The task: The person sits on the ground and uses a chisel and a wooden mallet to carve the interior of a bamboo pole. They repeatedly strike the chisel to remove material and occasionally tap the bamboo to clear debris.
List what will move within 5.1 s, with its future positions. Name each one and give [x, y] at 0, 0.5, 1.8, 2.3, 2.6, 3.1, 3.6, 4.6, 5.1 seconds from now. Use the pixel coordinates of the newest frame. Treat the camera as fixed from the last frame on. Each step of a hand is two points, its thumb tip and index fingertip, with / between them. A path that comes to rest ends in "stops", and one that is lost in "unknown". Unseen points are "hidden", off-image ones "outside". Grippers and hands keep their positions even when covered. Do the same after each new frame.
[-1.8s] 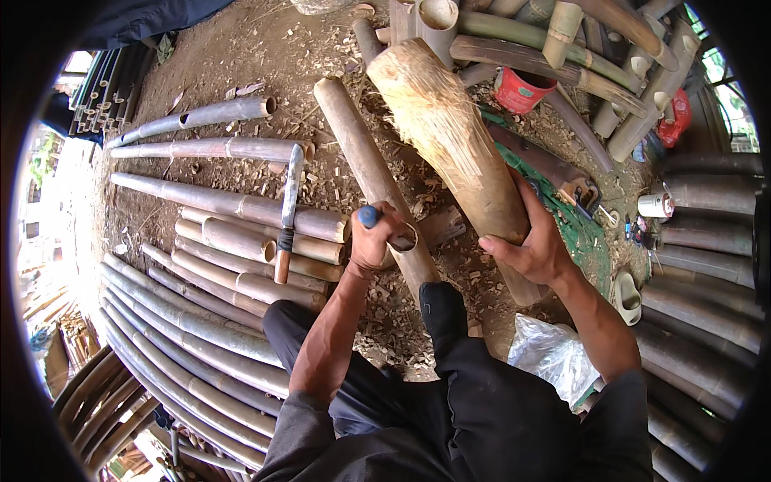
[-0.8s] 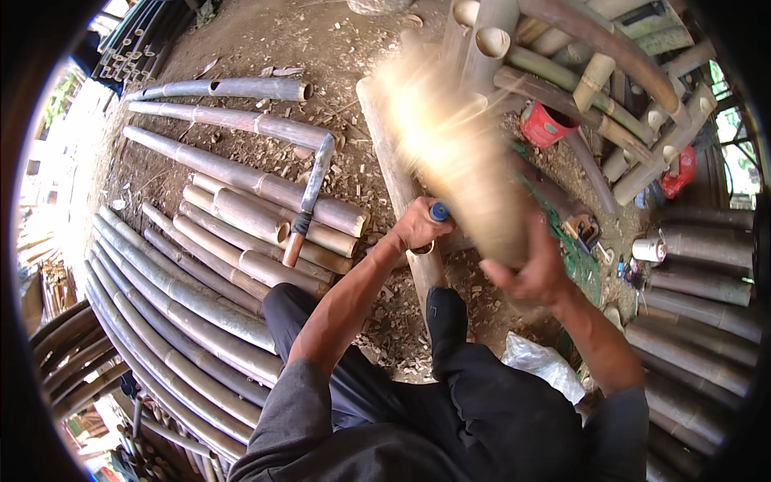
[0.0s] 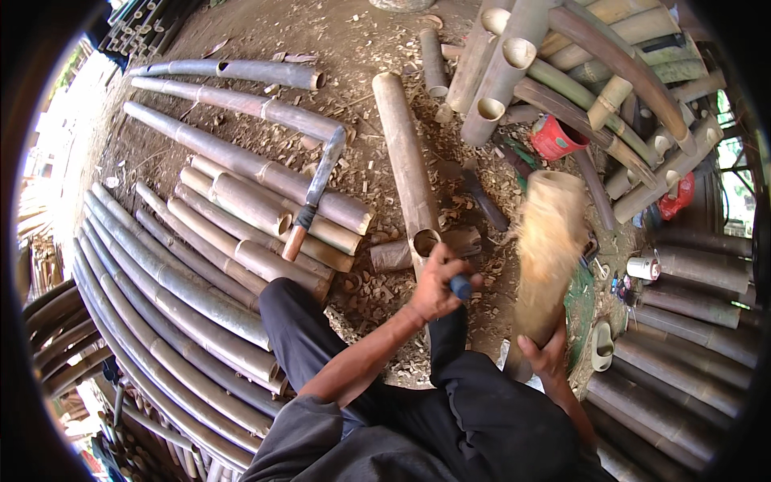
frayed wooden club mallet: [545, 271] [527, 288] [549, 180] [427, 121] [431, 189] [526, 159] [420, 152] [584, 331] [494, 282]
blue-handled chisel: [451, 278] [457, 258] [416, 220] [421, 206] [422, 234] [405, 225] [410, 212] [459, 277] [445, 257]
left hand: [478, 280]/[471, 267] [501, 273]/[492, 260] [441, 210]/[434, 216] [445, 205]/[443, 207] [447, 231]/[448, 229] [426, 206]/[422, 220] [430, 209]/[435, 205] [479, 296]/[482, 281] [478, 283]/[478, 267]
right hand: [524, 339]/[555, 292] [498, 351]/[524, 308] [535, 275]/[554, 214] [483, 221]/[508, 130] [479, 252]/[495, 194] [522, 232]/[546, 147] [472, 246]/[486, 178] [510, 373]/[531, 331] [492, 352]/[511, 316]

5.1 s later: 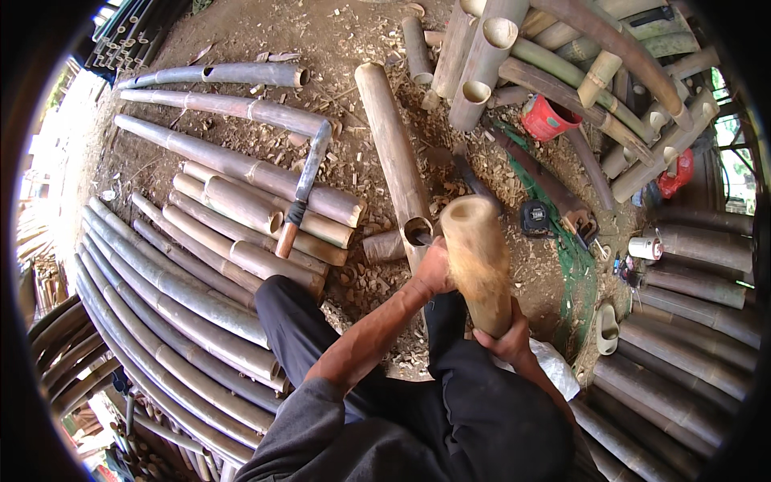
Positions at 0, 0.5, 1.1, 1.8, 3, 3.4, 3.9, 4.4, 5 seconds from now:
frayed wooden club mallet: [482, 268] [578, 286] [509, 250] [340, 201] [522, 159] [519, 198] [543, 123] [508, 178] [511, 298]
blue-handled chisel: [431, 246] [442, 263] [415, 229] hidden [422, 237] [454, 221] [406, 203] [439, 206] [375, 218]
left hand: [466, 270]/[466, 254] [475, 267]/[463, 267] [421, 220]/[420, 224] [409, 213]/[404, 206] [435, 248]/[442, 231] [465, 249]/[470, 234] [426, 185]/[423, 201] [449, 203]/[439, 211] [321, 190]/[303, 177]
right hand: [485, 340]/[503, 302] [530, 349]/[557, 308] [494, 321]/[517, 280] [457, 250]/[432, 164] [499, 286]/[530, 208] [491, 291]/[509, 242] [518, 234]/[540, 165] [501, 228]/[521, 184] [506, 336]/[529, 321]

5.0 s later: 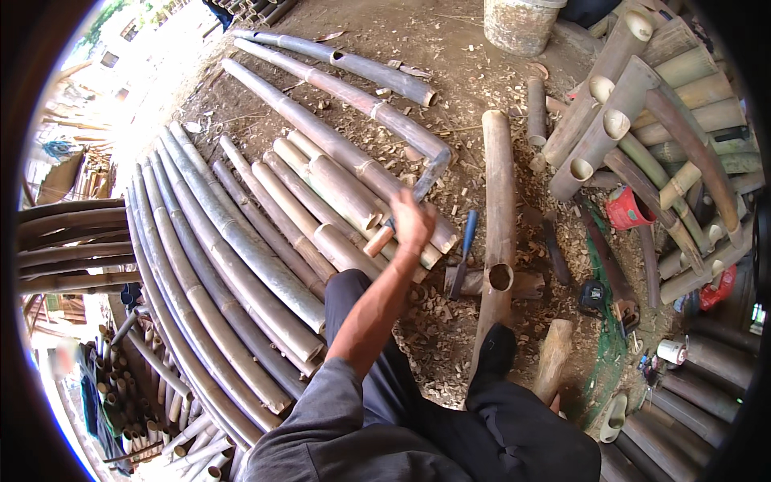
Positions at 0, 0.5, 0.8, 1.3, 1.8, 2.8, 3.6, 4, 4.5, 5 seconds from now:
frayed wooden club mallet: [552, 364] [541, 360] [538, 360] [547, 357] [608, 319] [531, 354] stops
short bamboo tube: [345, 193] [378, 175] [427, 244] [544, 259] [540, 285] [360, 197] [360, 189] stops
curved carving knife with dark handle: [555, 251] [555, 251] [555, 251] [555, 251] [555, 251] [559, 236] [555, 264] [527, 291] [501, 306] [553, 288]
left hand: [431, 209]/[419, 191] [382, 194]/[379, 155] [382, 175]/[431, 155] [543, 285]/[548, 235] [538, 310]/[549, 259] [384, 234]/[400, 215] [523, 293]/[541, 298] [517, 307]/[525, 319] [496, 302]/[487, 328] [521, 303]/[535, 306]
right hand: [536, 396]/[558, 390] [524, 395]/[546, 389] [517, 393]/[539, 386] [529, 390]/[544, 379] [555, 388]/[595, 344] [548, 260]/[560, 241] [545, 309]/[544, 297] [531, 324]/[526, 319] [484, 333]/[491, 322] [539, 320]/[537, 307]

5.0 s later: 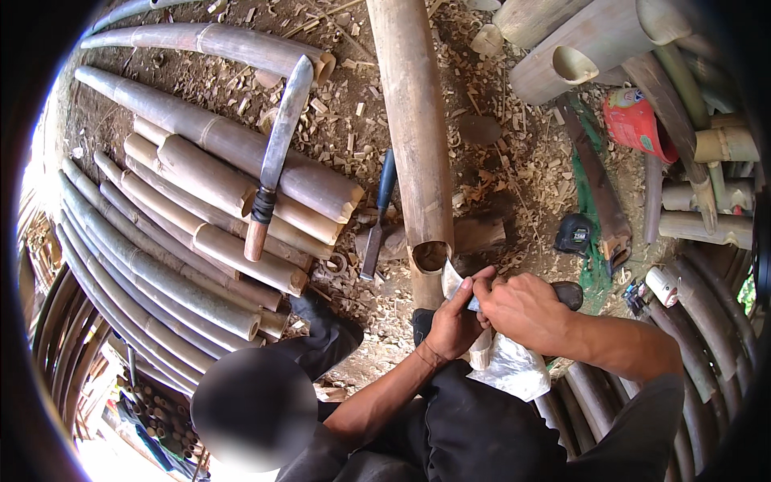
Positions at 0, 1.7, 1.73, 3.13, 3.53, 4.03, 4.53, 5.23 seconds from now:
curved carving knife with dark handle: [506, 295] [434, 309] [432, 309] [483, 258] [451, 268] [383, 304] [441, 272] [405, 314]
left hand: [465, 276]/[489, 269] [436, 286]/[434, 313] [435, 286]/[430, 312] [420, 256]/[444, 250] [420, 252]/[460, 277] [375, 332]/[366, 316] [410, 239]/[396, 248] [385, 343]/[382, 322]
right hand: [489, 310]/[488, 286] [431, 330]/[440, 303] [426, 330]/[437, 303] [461, 281]/[462, 269] [458, 278]/[467, 265] [385, 279]/[379, 298] [443, 251]/[429, 253] [410, 304]/[406, 306]

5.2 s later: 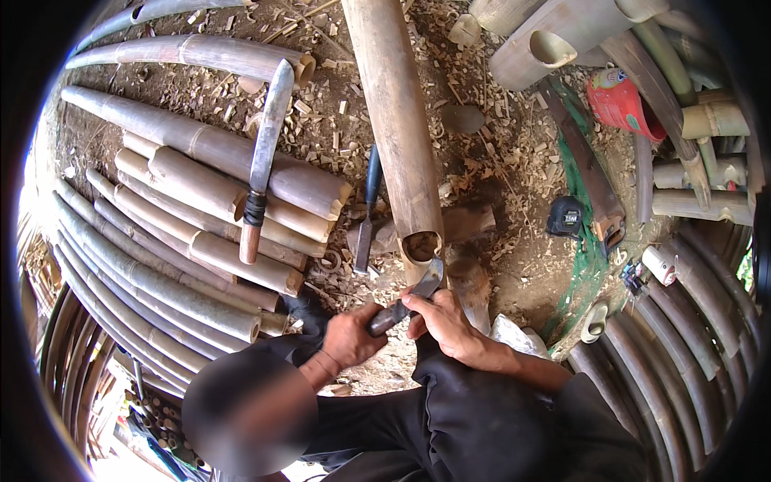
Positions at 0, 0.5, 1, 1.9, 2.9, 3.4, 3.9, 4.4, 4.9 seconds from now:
curved carving knife with dark handle: [401, 305] [403, 297] [413, 319] [436, 301] [373, 274] [448, 297] [486, 274] [442, 292] [442, 289]
left hand: [384, 334]/[380, 314] [367, 316]/[369, 303] [383, 329]/[384, 318] [443, 339]/[423, 295] [338, 274]/[337, 270] [460, 339]/[449, 307] [464, 261]/[481, 269] [438, 279]/[443, 301] [437, 272]/[438, 280]
right hand: [406, 295]/[403, 297] [415, 279]/[401, 288] [424, 305]/[414, 308] [429, 285]/[431, 293] [405, 271]/[383, 271] [430, 308]/[442, 291] [495, 284]/[487, 260] [442, 314]/[443, 302] [436, 308]/[443, 285]

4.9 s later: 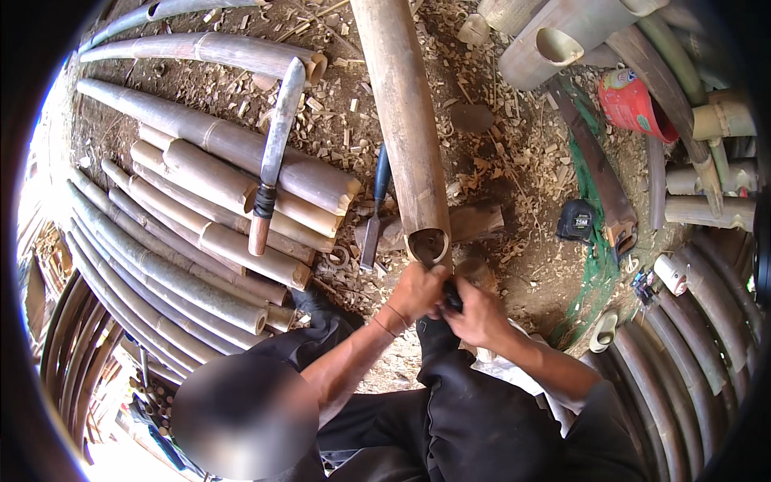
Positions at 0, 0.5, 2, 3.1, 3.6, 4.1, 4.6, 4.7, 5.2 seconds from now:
curved carving knife with dark handle: [448, 289] [487, 225] [415, 312] [515, 239] [514, 232] [504, 276] [445, 330] [447, 326] [462, 317]
left hand: [444, 272]/[445, 281] [428, 240]/[460, 243] [406, 346]/[403, 325] [428, 275]/[392, 246] [452, 262]/[427, 237] [447, 266]/[430, 238] [444, 267]/[438, 247] [448, 263]/[439, 244] [452, 257]/[437, 240]
right hand: [442, 308]/[449, 285] [468, 256]/[473, 250] [420, 289]/[417, 308] [500, 236]/[501, 232] [501, 223]/[503, 220] [481, 282]/[490, 270] [440, 343]/[432, 335] [444, 338]/[439, 332] [458, 326]/[453, 318]

